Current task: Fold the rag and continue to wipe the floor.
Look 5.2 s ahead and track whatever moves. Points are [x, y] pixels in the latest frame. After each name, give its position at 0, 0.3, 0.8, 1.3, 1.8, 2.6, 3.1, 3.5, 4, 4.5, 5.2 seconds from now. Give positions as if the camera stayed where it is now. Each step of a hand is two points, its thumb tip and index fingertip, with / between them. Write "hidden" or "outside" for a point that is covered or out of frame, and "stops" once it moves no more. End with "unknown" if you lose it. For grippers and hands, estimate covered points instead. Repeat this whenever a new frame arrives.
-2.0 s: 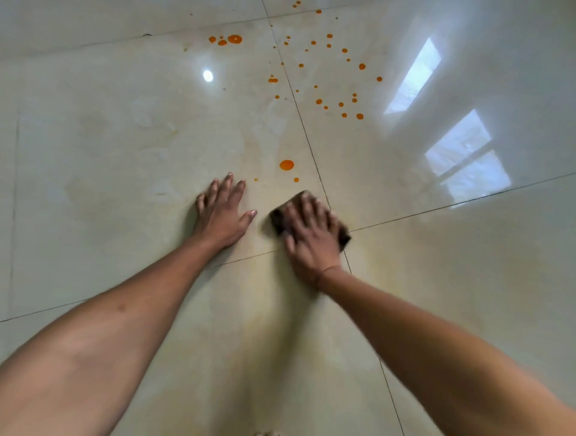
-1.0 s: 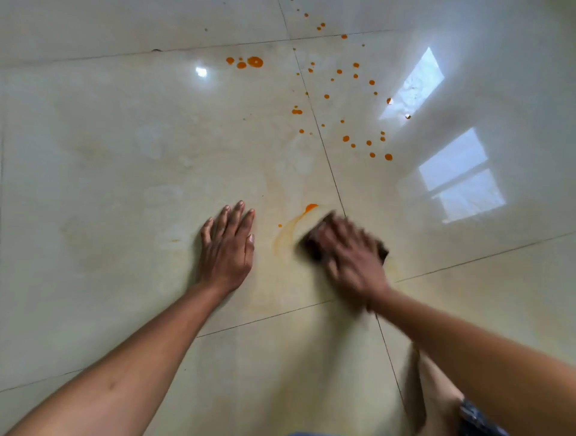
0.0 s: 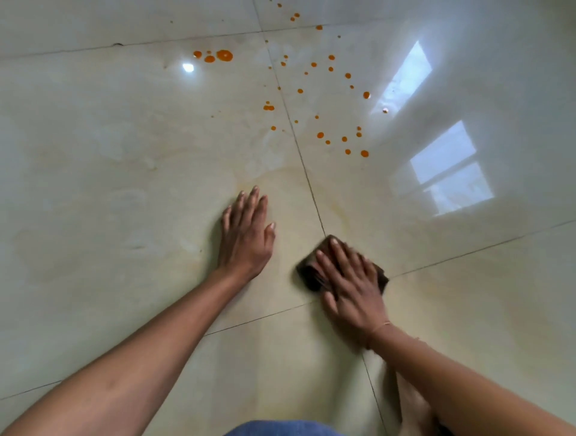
dark brown plaid rag: [341, 270] [365, 266] [393, 183] [367, 139] [360, 158] [310, 144] [275, 76] [234, 107] [198, 109] [175, 69] [183, 31]
left hand: [271, 224]/[263, 199] [309, 215]/[291, 187] [317, 204]/[290, 171] [322, 210]/[296, 159] [324, 209]/[295, 156] [268, 158]/[238, 107] [187, 91]/[156, 67] [178, 88]/[154, 67] [127, 88]/[114, 73] [128, 92]/[115, 76] [143, 42]/[130, 25]
right hand: [325, 292]/[320, 252] [345, 285]/[345, 247] [374, 191]/[372, 163] [351, 155]/[346, 127] [355, 175]/[336, 152] [303, 160]/[281, 143] [257, 86]/[257, 61] [219, 122]/[212, 96] [185, 126]/[168, 105] [161, 83]/[157, 57] [171, 44]/[165, 23]

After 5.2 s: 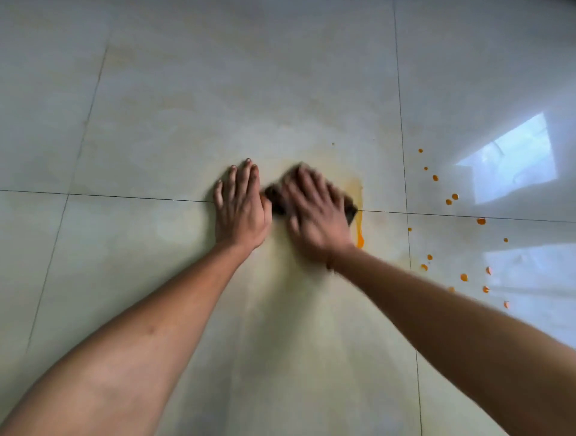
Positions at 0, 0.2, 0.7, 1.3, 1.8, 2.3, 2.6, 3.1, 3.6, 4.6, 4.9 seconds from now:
dark brown plaid rag: [311, 198] [369, 198] [363, 208] [389, 154] [374, 179] [450, 175] [494, 196] [474, 269] [542, 308] [539, 345] [542, 262]
left hand: [263, 198]/[253, 171] [263, 197]/[254, 171] [308, 168]/[299, 143] [306, 169]/[299, 146] [306, 169]/[299, 146] [357, 180]/[354, 153] [399, 196]/[391, 169] [398, 195]/[392, 167] [475, 239]/[464, 198] [473, 262]/[475, 227] [468, 255]/[473, 225]
right hand: [293, 213]/[292, 181] [349, 208]/[346, 177] [344, 223]/[343, 188] [368, 164]/[368, 134] [359, 200]/[347, 170] [431, 179]/[437, 150] [471, 198]/[478, 169] [448, 280]/[455, 242] [515, 311]/[525, 275] [510, 350]/[524, 315] [517, 264]/[536, 235]

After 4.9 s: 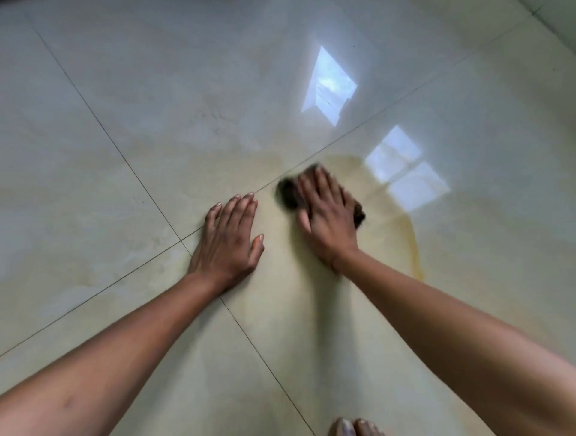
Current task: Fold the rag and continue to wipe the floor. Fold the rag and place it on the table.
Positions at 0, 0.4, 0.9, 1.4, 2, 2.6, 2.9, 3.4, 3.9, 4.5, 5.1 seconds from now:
dark brown plaid rag: [320, 198] [285, 161] [392, 268] [407, 225] [327, 150] [426, 244] [330, 296] outside hidden hidden hidden
left hand: [260, 237]/[252, 204] [256, 236]/[251, 202] [261, 236]/[251, 205] [264, 237]/[253, 206] [260, 236]/[252, 206] [269, 236]/[255, 201] [282, 252]/[270, 221] outside/[558, 190] unknown
right hand: [304, 213]/[304, 177] [271, 175]/[268, 146] [374, 279]/[379, 244] [390, 229]/[395, 199] [310, 158]/[310, 132] [406, 246]/[415, 216] [308, 310]/[307, 273] outside/[569, 188] unknown

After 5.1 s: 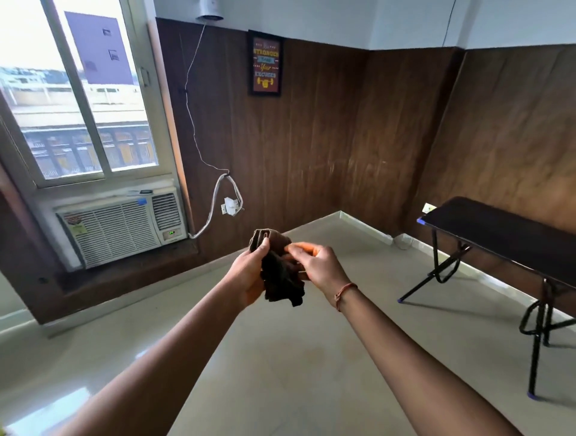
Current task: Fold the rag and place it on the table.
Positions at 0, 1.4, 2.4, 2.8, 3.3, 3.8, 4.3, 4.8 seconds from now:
dark brown plaid rag: [278, 267] [329, 305] [486, 251] [514, 234] [550, 245] outside outside outside
left hand: [269, 242]/[280, 249] [319, 272]/[314, 274] [479, 217]/[484, 222] [516, 222]/[514, 225] [548, 231]/[543, 236] outside outside outside
right hand: [287, 249]/[283, 249] [355, 244]/[351, 241] [497, 236]/[494, 226] [533, 216]/[523, 219] [567, 244]/[569, 239] outside outside outside

